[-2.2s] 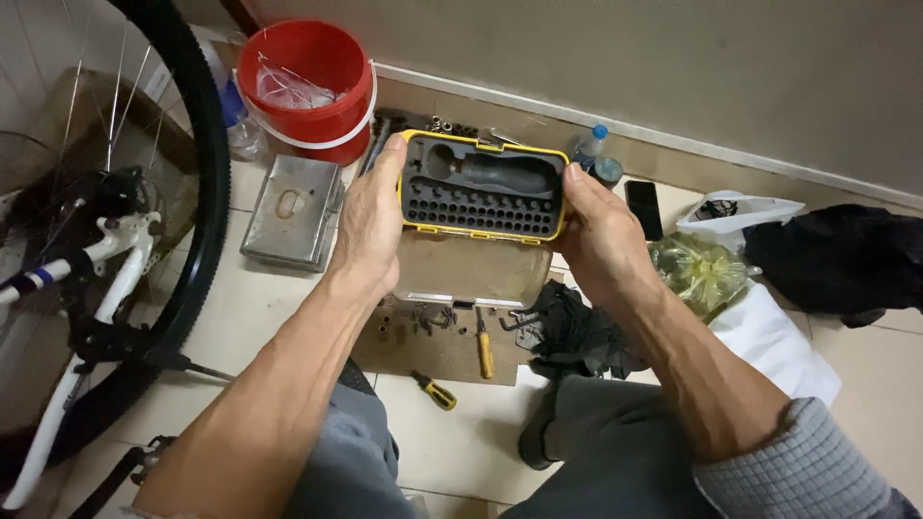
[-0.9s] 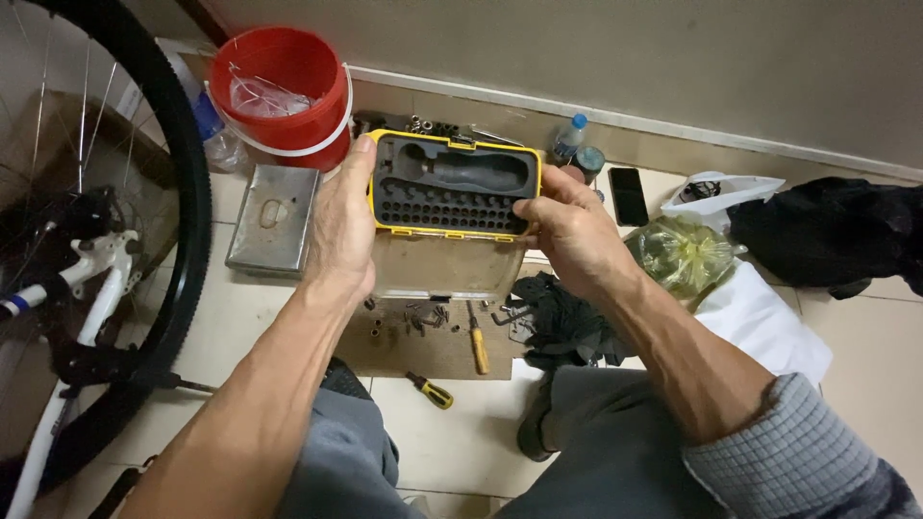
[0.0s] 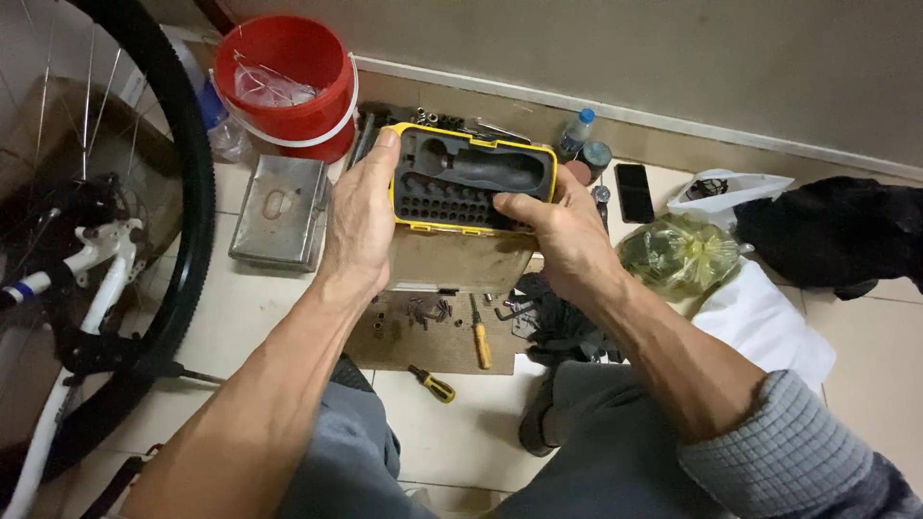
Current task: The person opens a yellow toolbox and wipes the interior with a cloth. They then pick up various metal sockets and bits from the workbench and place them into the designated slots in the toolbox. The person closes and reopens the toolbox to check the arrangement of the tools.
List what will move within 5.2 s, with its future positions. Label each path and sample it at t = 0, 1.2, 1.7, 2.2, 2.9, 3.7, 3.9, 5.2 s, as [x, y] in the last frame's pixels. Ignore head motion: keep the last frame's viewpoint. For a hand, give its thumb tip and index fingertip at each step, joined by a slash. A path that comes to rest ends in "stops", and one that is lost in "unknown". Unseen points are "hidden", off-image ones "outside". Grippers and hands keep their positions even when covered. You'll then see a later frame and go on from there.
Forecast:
yellow bit case with clear lid: [470, 190] [478, 197] [469, 194] [446, 188] [448, 182] [463, 194] [462, 194] [485, 211]
left hand: [389, 135]/[411, 135] [406, 154]/[427, 171] [402, 155]/[421, 169] [390, 136]/[409, 184] [365, 126]/[411, 136] [391, 139]/[406, 149] [387, 137]/[391, 193] [387, 154]/[414, 191]
right hand: [481, 202]/[500, 173] [464, 202]/[558, 138] [457, 207]/[525, 107] [425, 243]/[434, 188] [471, 187]/[478, 135] [496, 189]/[501, 180] [493, 192]/[497, 185] [568, 163]/[542, 162]

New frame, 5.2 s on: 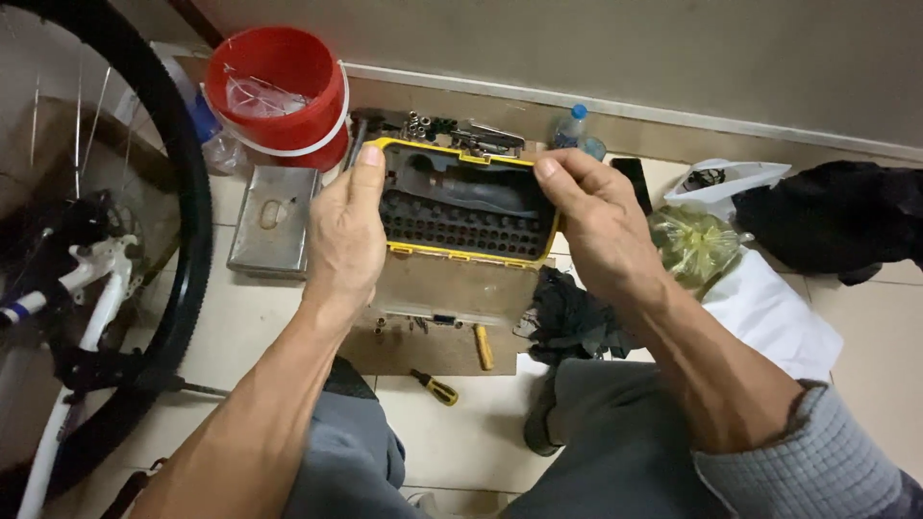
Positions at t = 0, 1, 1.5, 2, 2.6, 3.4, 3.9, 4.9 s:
yellow bit case with clear lid: [464, 211] [476, 210] [477, 209] [485, 217] [477, 214] [471, 212] [472, 218] [454, 211]
left hand: [363, 159]/[395, 194] [395, 147]/[410, 174] [437, 145]/[402, 149] [439, 165]/[406, 153] [426, 162]/[393, 148] [500, 207]/[491, 193] [497, 204]/[487, 204] [433, 173]/[469, 163]
right hand: [542, 159]/[518, 159] [557, 141]/[534, 142] [564, 136]/[523, 138] [602, 132]/[527, 140] [566, 181]/[539, 157] [538, 177]/[520, 149] [535, 182]/[521, 152] [457, 266]/[489, 147]

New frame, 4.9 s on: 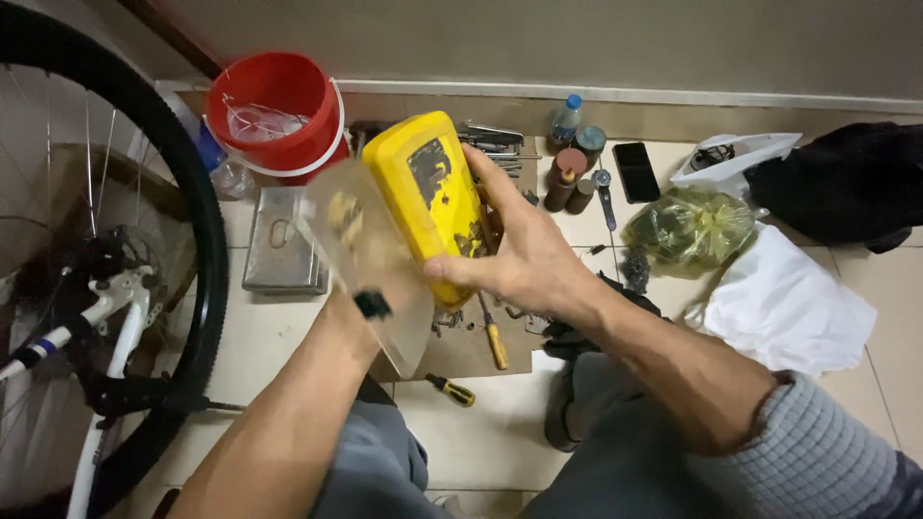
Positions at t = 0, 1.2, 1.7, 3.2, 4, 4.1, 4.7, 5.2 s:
yellow bit case with clear lid: [425, 213] [444, 191] [394, 180] [403, 228] [394, 212] [395, 211] [416, 204] [413, 207]
left hand: [397, 179]/[438, 165] [351, 154]/[359, 141] [263, 161]/[300, 117] [359, 200]/[347, 174] [313, 163]/[320, 186] [310, 162]/[318, 184] [331, 164]/[345, 200] [328, 167]/[344, 197]
right hand: [429, 267]/[457, 147] [531, 198]/[438, 190] [492, 218]/[453, 176] [442, 214]/[455, 169] [453, 242]/[430, 201] [453, 242]/[430, 200] [468, 227]/[456, 188] [471, 234]/[452, 189]

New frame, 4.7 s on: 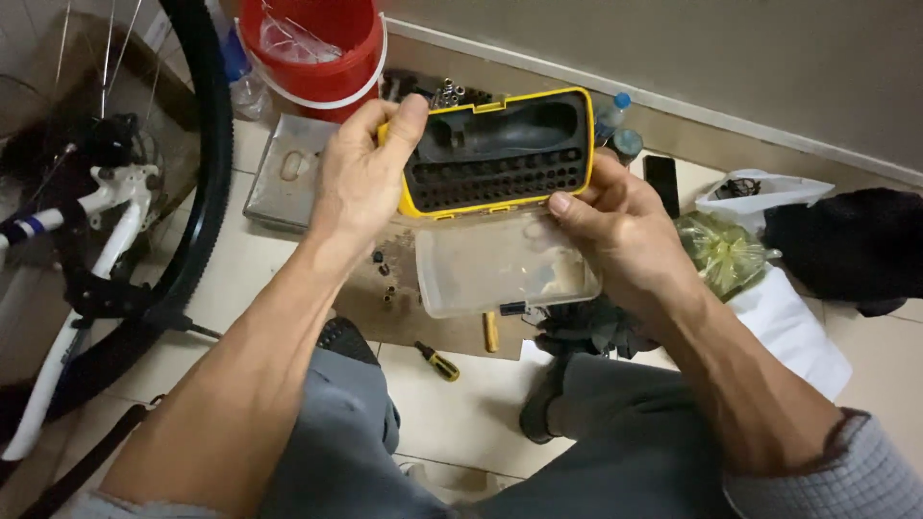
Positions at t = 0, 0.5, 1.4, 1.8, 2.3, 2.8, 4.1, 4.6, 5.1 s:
yellow bit case with clear lid: [493, 167] [490, 170] [492, 165] [496, 163] [512, 161] [507, 164] [523, 212] [509, 218] [520, 218]
left hand: [416, 101]/[414, 145] [417, 103]/[417, 142] [407, 98]/[410, 149] [410, 95]/[419, 146] [402, 102]/[446, 129] [412, 115]/[439, 134] [461, 119]/[468, 170] [445, 114]/[404, 175] [497, 140]/[485, 143]
right hand: [545, 205]/[537, 160] [545, 213]/[532, 161] [551, 199]/[542, 147] [555, 196]/[546, 154] [570, 204]/[560, 161] [549, 198]/[548, 155] [482, 167]/[484, 159] [555, 175]/[532, 173] [566, 174]/[544, 173]

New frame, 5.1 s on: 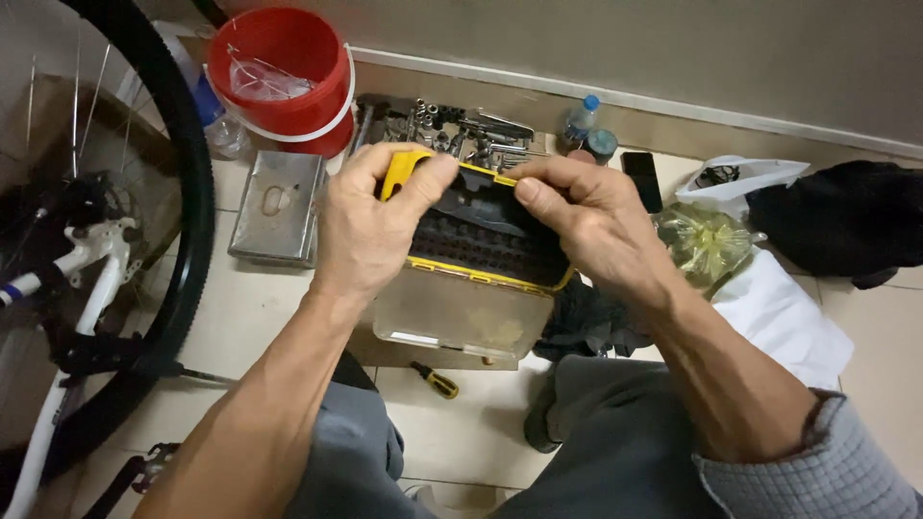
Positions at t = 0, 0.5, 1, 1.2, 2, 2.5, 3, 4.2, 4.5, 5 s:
yellow bit case with clear lid: [479, 236] [496, 243] [491, 242] [489, 246] [495, 244] [503, 232] [508, 231] [487, 213] [487, 213] [491, 220]
left hand: [443, 165]/[437, 167] [484, 194]/[442, 163] [488, 201]/[446, 177] [482, 200]/[443, 174] [474, 176]/[456, 186] [459, 161]/[443, 188] [461, 161]/[447, 188] [425, 149]/[423, 168] [426, 146]/[426, 166] [430, 157]/[431, 181]
right hand: [518, 189]/[499, 189] [529, 191]/[508, 195] [519, 197]/[511, 189] [515, 204]/[512, 195] [525, 203]/[514, 188] [538, 196]/[534, 175] [549, 199]/[544, 176] [576, 147]/[521, 163] [573, 150]/[518, 168] [572, 155]/[521, 171]

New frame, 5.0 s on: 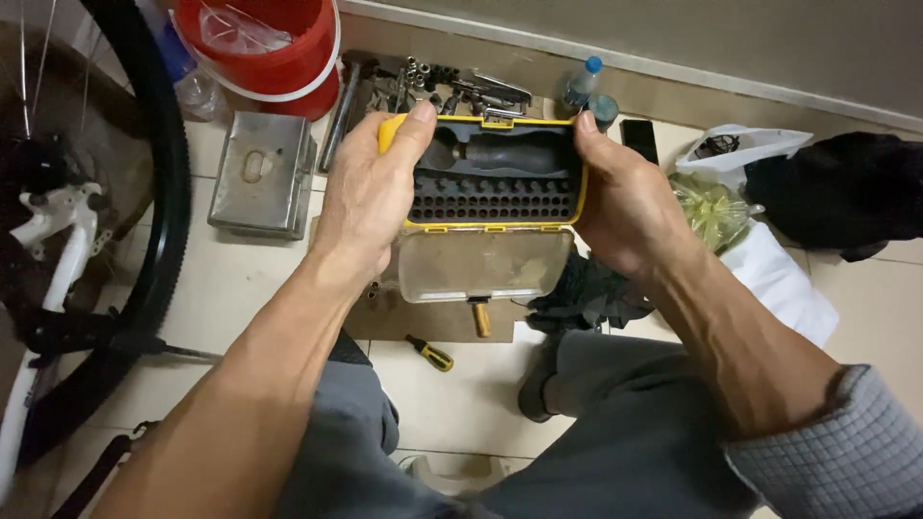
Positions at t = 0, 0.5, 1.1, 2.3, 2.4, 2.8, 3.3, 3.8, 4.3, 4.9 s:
yellow bit case with clear lid: [490, 185] [483, 198] [456, 196] [378, 203] [372, 206] [400, 215] [414, 235] [430, 228] [420, 210] [426, 210]
black rag: [591, 297] [591, 297] [591, 297] [589, 285] [589, 288] [587, 290] [608, 328] [623, 322] stops
small grey cloth: [538, 289] [538, 289] [538, 289] [538, 289] [538, 289] [538, 289] [538, 289] [535, 278] [532, 268] [535, 270]
left hand: [423, 113]/[423, 141] [415, 119]/[407, 166] [371, 119]/[371, 166] [299, 156]/[319, 170] [302, 168]/[330, 180] [357, 179]/[371, 197] [392, 199]/[387, 224] [411, 202]/[413, 232] [401, 185]/[401, 210] [399, 191]/[402, 208]
right hand: [584, 112]/[524, 131] [575, 127]/[524, 149] [514, 208]/[496, 183] [587, 314]/[606, 288] [591, 321]/[616, 291] [569, 296]/[589, 299] [604, 322]/[603, 304] [503, 265]/[499, 246] [515, 283]/[518, 266] [533, 276]/[529, 269]

